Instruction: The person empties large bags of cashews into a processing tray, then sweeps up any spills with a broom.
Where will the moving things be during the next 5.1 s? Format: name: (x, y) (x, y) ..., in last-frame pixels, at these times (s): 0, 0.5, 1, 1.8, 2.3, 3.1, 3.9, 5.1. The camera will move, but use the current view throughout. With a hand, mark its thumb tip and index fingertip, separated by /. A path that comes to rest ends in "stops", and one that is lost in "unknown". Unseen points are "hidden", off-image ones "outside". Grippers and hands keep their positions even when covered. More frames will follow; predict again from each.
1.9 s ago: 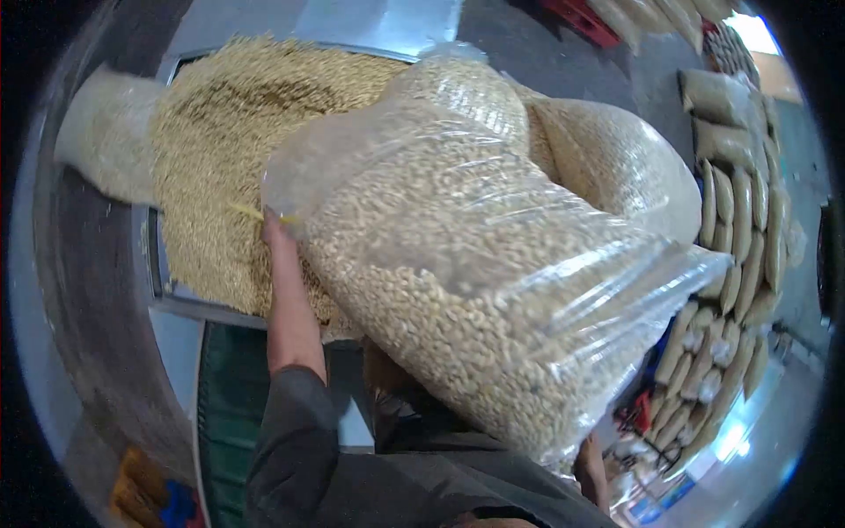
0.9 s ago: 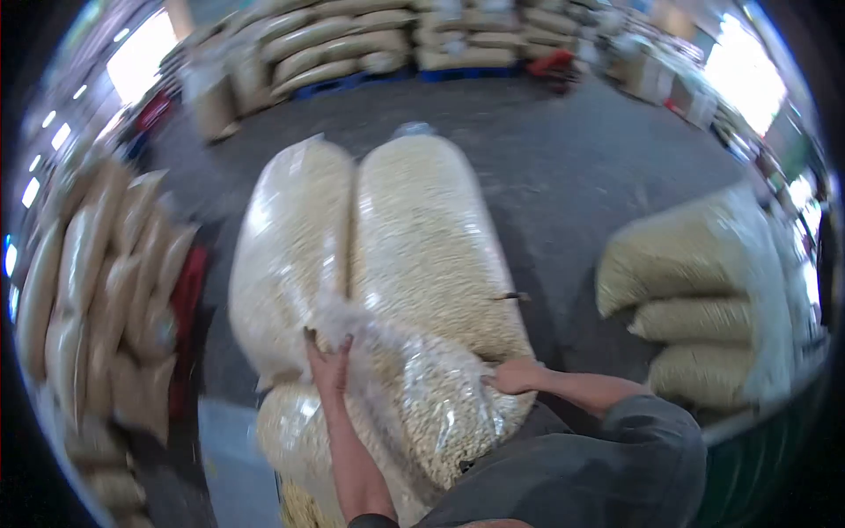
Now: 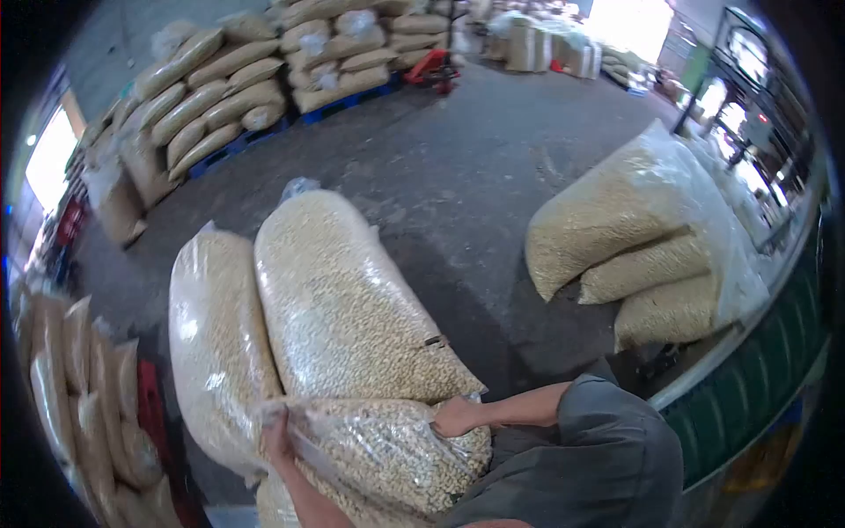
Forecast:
clear plastic bag of cashews: (383, 455) (357, 506) outside outside outside (365, 521) (376, 506) (375, 527)
left hand: (283, 409)/(271, 408) (277, 428)/(286, 424) outside outside outside unknown
right hand: (439, 427)/(452, 424) (434, 423)/(448, 415) (441, 434)/(441, 422) (388, 469)/(391, 447) (397, 448)/(403, 433) (415, 452)/(410, 431) stops

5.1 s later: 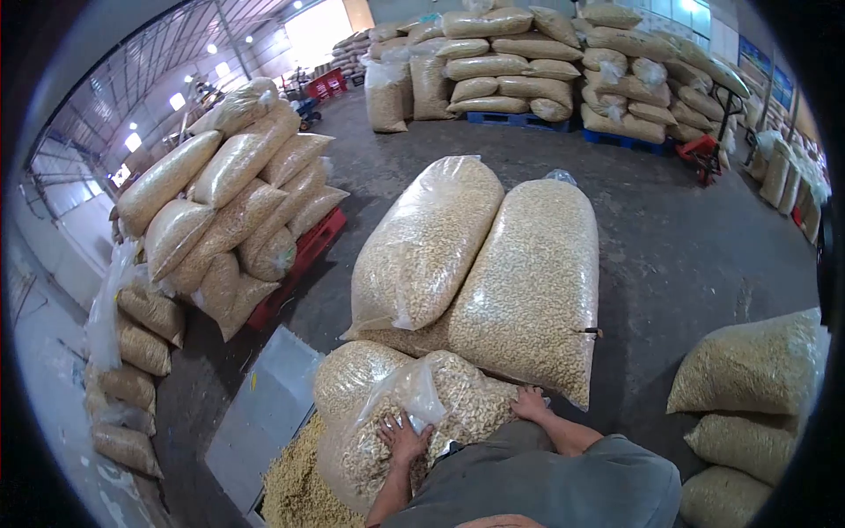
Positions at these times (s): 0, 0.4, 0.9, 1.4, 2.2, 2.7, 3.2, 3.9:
clear plastic bag of cashews: (416, 422) (412, 420) (411, 421) (407, 422) (403, 437) (396, 441) (396, 441) (404, 424)

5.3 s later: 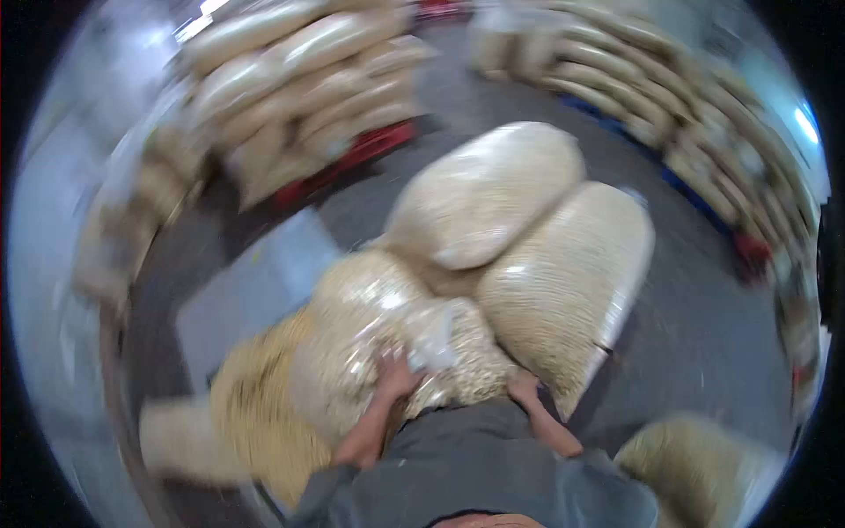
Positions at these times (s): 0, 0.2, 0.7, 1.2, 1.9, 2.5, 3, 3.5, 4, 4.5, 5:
clear plastic bag of cashews: (396, 363) (428, 351) (444, 351) (441, 348) (436, 349) (436, 350) (411, 352) (375, 375) (385, 370) (404, 358) (393, 367)

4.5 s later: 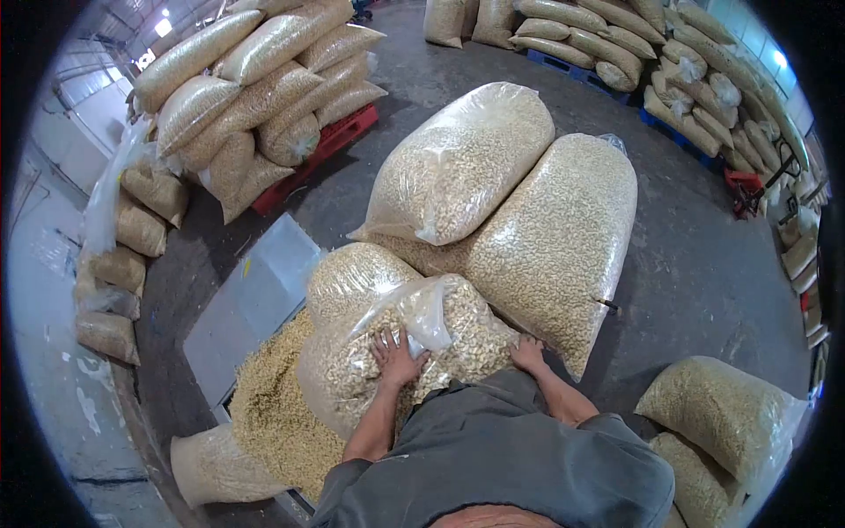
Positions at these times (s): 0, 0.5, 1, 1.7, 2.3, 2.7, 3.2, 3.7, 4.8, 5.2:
clear plastic bag of cashews: (403, 346) (393, 357) (386, 359) (384, 365) (389, 361) (411, 345) (424, 336) (416, 332) (384, 364) (388, 364)

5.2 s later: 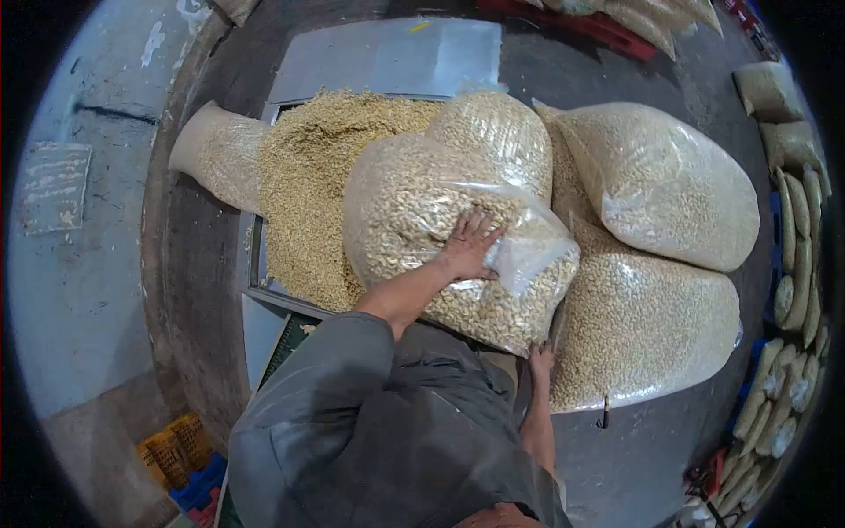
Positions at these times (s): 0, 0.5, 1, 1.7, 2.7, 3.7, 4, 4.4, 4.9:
clear plastic bag of cashews: (453, 238) (476, 245) (451, 234) (455, 248) (392, 245) (401, 290) (383, 270) (342, 281) (343, 278)
left hand: (495, 275)/(502, 226) (490, 266)/(501, 222) (522, 284)/(534, 226) (522, 260)/(529, 271) (406, 298)/(412, 247) (378, 356)/(384, 353) (369, 344)/(377, 343) (311, 277)/(329, 274) (275, 263)/(285, 253)
right hand: (533, 340)/(546, 339) (539, 336)/(549, 336) (538, 330)/(541, 335) (529, 344)/(537, 343) (515, 319)/(511, 331) (497, 368)/(499, 367) (492, 351)/(502, 349) (431, 360)/(449, 350) (430, 300)/(437, 314)

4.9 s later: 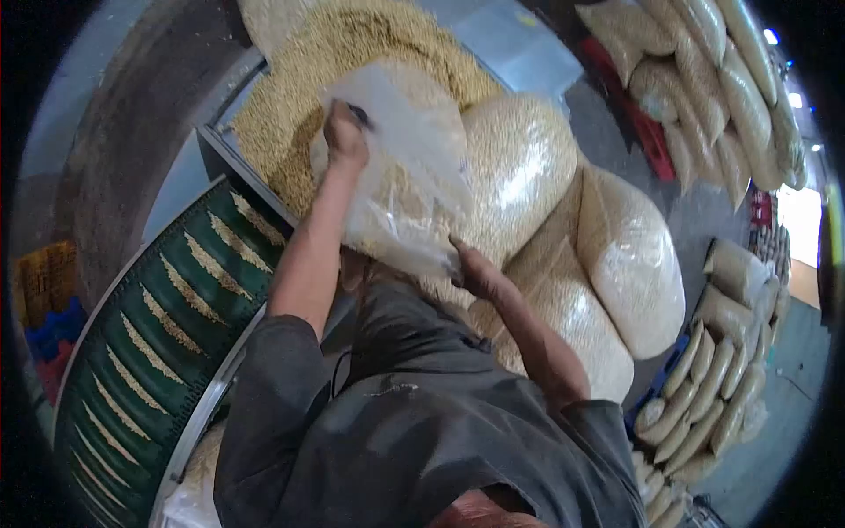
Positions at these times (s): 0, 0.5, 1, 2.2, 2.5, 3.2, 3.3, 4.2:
clear plastic bag of cashews: (393, 165) (394, 168) (416, 157) (407, 156) (385, 162) (364, 188) (359, 189) (344, 200)
left hand: (339, 98)/(359, 96) (338, 95)/(352, 92) (339, 107)/(353, 103) (385, 170)/(381, 163) (403, 207)/(388, 184) (307, 356)/(310, 350) (304, 360)/(311, 354) (283, 402)/(290, 397)
right hand: (453, 242)/(444, 259) (457, 280)/(455, 280) (407, 289)/(405, 251) (449, 251)/(441, 289) (438, 254)/(434, 287) (423, 256)/(422, 285) (422, 255)/(420, 285) (412, 255)/(402, 277)

